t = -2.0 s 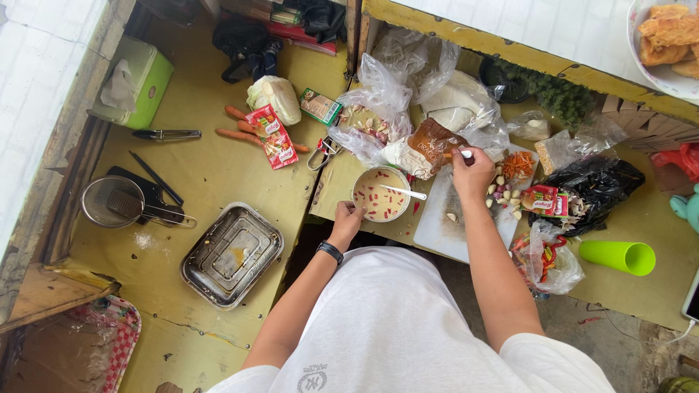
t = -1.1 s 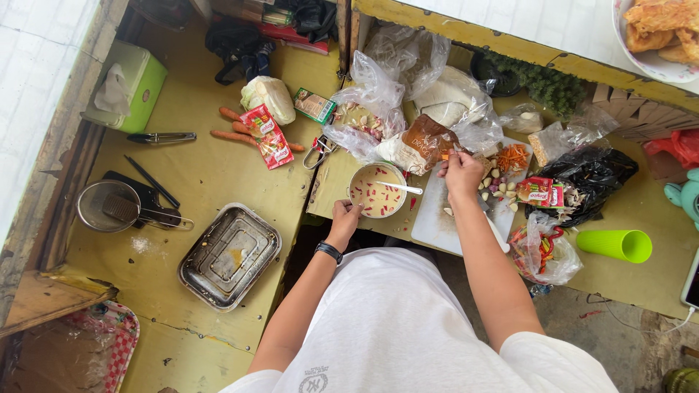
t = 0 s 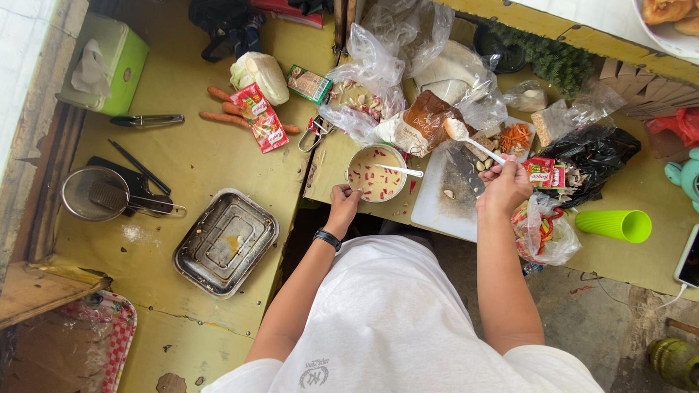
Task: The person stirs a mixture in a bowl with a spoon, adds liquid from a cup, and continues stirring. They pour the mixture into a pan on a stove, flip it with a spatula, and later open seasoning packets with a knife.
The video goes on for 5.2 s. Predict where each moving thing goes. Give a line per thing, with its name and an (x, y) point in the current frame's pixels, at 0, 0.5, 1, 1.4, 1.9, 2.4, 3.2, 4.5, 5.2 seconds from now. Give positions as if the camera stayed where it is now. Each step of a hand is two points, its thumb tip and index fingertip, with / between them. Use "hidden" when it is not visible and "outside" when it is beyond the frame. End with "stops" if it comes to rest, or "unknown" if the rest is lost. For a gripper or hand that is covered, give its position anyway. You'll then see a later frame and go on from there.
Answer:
metal spoon: (400, 170) (400, 170) (400, 170) (400, 170) (400, 170) (400, 170) (381, 164) (396, 177) (394, 190)
white plastic spoon: (472, 142) (457, 139) (388, 183) (395, 169) (477, 137) (456, 143) hidden hidden hidden
right hand: (514, 156)/(502, 156) (507, 154)/(496, 156) (403, 189)/(402, 185) (435, 170)/(427, 172) (523, 148)/(511, 150) (455, 142)/(464, 144) (394, 158)/(387, 162) (412, 172)/(403, 175) (413, 180)/(403, 184)

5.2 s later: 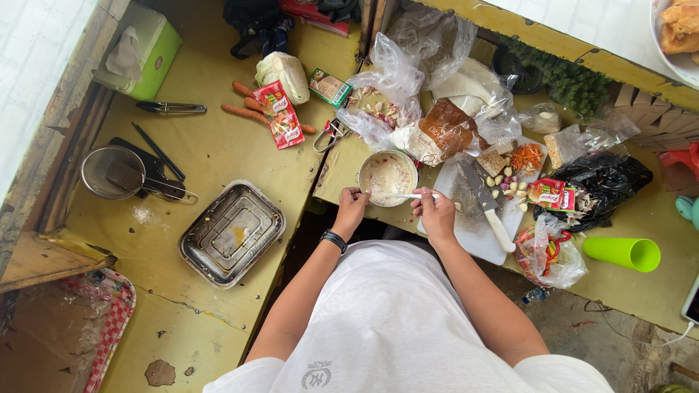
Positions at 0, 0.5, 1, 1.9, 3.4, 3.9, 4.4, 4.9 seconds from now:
metal spoon: (406, 196) (417, 187) (400, 189) (404, 192) (412, 188) (414, 183) (418, 171) (382, 190)
left hand: (369, 191)/(359, 191) (368, 192)/(360, 192) (368, 192)/(360, 192) (368, 191)/(359, 191) (369, 192)/(360, 191) (369, 192)/(361, 191) (369, 193)/(359, 181) (368, 194)/(353, 175)
right hand: (426, 189)/(415, 191) (434, 186)/(424, 189) (425, 183)/(414, 185) (421, 179)/(412, 186) (428, 173)/(420, 180) (431, 171)/(424, 177) (427, 166)/(422, 170) (387, 189)/(383, 188)

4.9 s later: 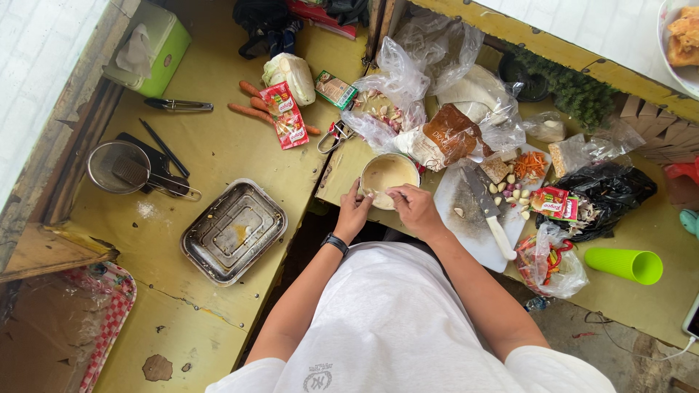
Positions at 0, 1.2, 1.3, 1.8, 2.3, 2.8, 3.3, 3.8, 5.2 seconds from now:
metal spoon: (387, 193) (402, 202) (400, 200) (403, 178) (417, 183) (425, 183) (428, 173) (419, 168) (403, 169)
left hand: (372, 196)/(358, 178) (401, 208)/(370, 155) stops
right hand: (392, 192)/(388, 191) (411, 198)/(412, 199) (406, 195)/(404, 196) (415, 174)/(412, 174) (433, 178)/(426, 177) (434, 176)/(429, 178) (434, 168)/(431, 170) (433, 159)/(427, 161) (415, 169)/(409, 171)

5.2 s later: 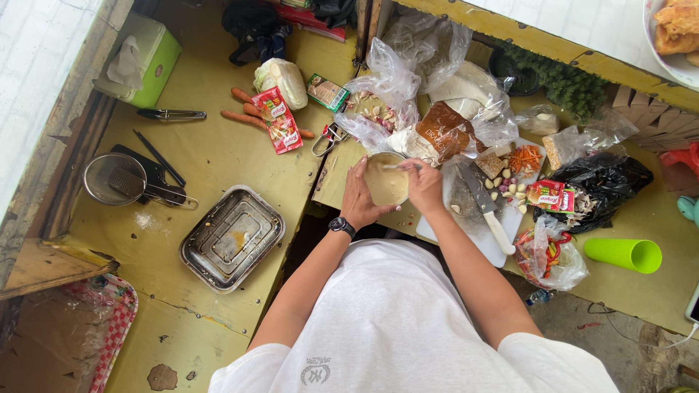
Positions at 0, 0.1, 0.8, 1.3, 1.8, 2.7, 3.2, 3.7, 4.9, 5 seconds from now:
metal spoon: (395, 167) (389, 185) (408, 166) (406, 167) (403, 164) (417, 173) (421, 168) (417, 173) (401, 164) (392, 175)
right hand: (407, 167)/(402, 169) (402, 172)/(398, 176) (422, 161)/(417, 164) (417, 160)/(411, 162) (414, 159)/(409, 162) (428, 162)/(424, 166) (425, 160)/(422, 163) (422, 160)/(419, 163) (412, 167)/(406, 164) (402, 175)/(396, 175)

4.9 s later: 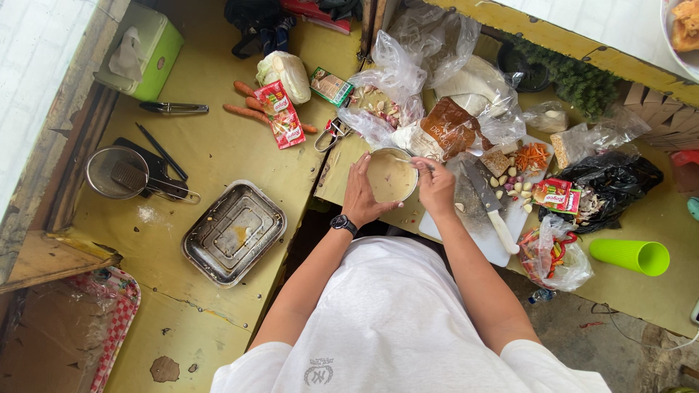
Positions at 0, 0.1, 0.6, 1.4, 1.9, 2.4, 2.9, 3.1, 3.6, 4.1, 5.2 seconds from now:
metal spoon: (406, 162) (397, 173) (404, 173) (406, 184) (416, 164) (429, 160) (410, 190) (405, 178) (428, 155) (436, 152) (416, 164)
right hand: (417, 165)/(412, 162) (407, 173)/(401, 173) (409, 172)/(403, 173) (430, 178)/(417, 182) (455, 163)/(441, 165) (468, 162)/(454, 162) (424, 181)/(413, 186) (438, 175)/(425, 178) (471, 159)/(457, 159) (487, 158)/(470, 158) (430, 170)/(421, 168)

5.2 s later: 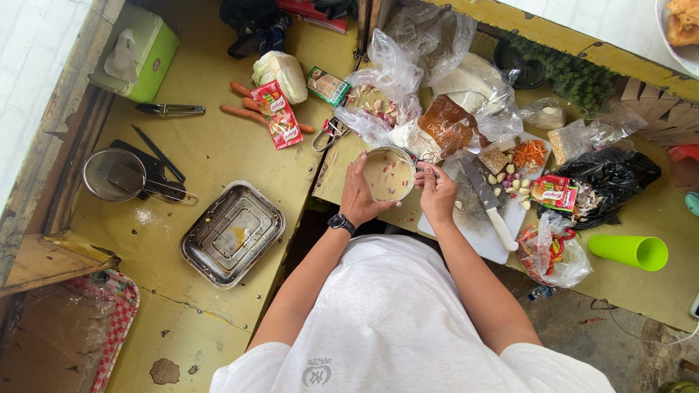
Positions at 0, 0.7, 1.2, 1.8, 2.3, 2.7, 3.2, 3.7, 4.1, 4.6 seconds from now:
metal spoon: (413, 162) (405, 179) (412, 175) stops
white plastic spoon: hidden hidden (476, 146) (471, 146) (487, 153) (492, 151) (455, 150) (414, 167) (492, 153) (471, 152)
right hand: (427, 167)/(418, 165) (419, 175)/(412, 175) (469, 145)/(470, 155) (470, 146)/(464, 151) (511, 156)/(502, 163) (530, 162)/(519, 171) (501, 163)/(493, 168) (447, 176)/(443, 175) (538, 174)/(529, 179) (475, 153)/(469, 153)

